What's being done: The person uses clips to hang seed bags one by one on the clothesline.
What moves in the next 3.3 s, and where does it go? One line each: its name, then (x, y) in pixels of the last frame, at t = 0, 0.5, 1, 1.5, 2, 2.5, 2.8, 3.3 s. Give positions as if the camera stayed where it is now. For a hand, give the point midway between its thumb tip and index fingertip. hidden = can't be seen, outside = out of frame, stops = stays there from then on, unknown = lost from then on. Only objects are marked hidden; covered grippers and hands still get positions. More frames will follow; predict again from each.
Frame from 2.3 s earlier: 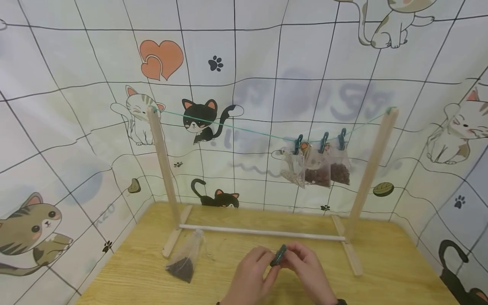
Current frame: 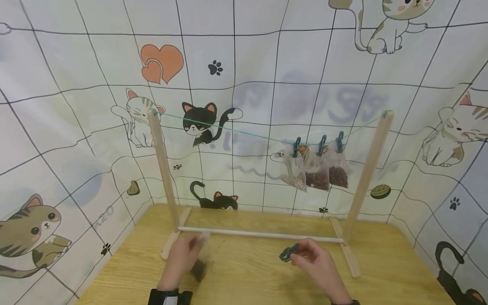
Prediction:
dark green clip: (289, 252) (295, 223) (289, 161) (280, 133) (276, 140) (274, 143) (274, 144) (275, 149)
translucent bag of black seeds: (200, 261) (227, 246) (251, 201) (262, 176) (264, 171) (263, 173) (267, 174) (273, 174)
left hand: (206, 243) (234, 225) (258, 181) (271, 156) (270, 147) stops
right hand: (295, 252) (301, 223) (297, 163) (289, 134) (285, 138) (280, 139) (281, 142) unknown

